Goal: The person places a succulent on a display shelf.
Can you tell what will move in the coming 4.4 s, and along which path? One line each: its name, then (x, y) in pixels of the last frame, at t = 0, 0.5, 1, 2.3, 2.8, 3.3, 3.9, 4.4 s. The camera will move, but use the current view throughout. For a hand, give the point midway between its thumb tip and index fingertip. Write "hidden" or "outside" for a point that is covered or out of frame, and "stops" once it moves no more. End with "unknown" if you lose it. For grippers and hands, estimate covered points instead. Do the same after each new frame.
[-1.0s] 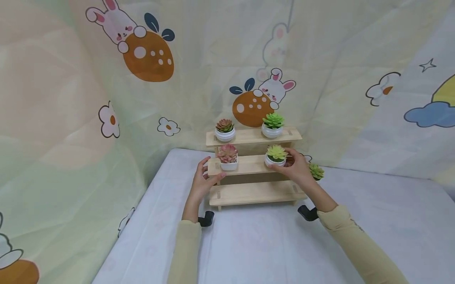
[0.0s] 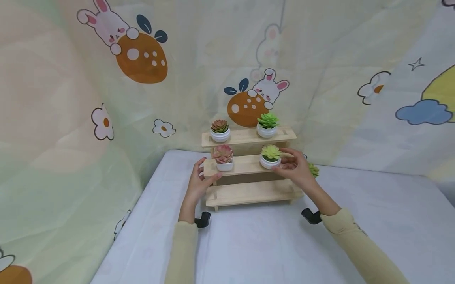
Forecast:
olive-green succulent in white pot: (312, 172) (312, 172) (312, 172) (311, 174) (321, 171) (317, 174) (294, 180) (271, 182)
right hand: (280, 158) (298, 159) (312, 165) (312, 177) (321, 174) (316, 176) (296, 183) (272, 184)

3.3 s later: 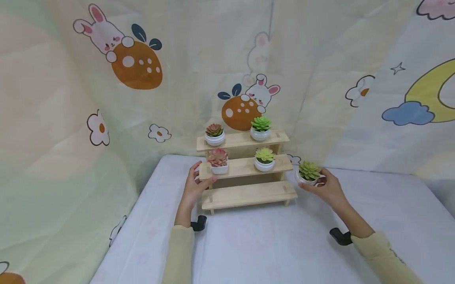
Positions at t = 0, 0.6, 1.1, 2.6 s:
olive-green succulent in white pot: (309, 174) (286, 180) (265, 183) (246, 188)
right hand: (308, 177) (289, 183) (266, 186) (248, 192)

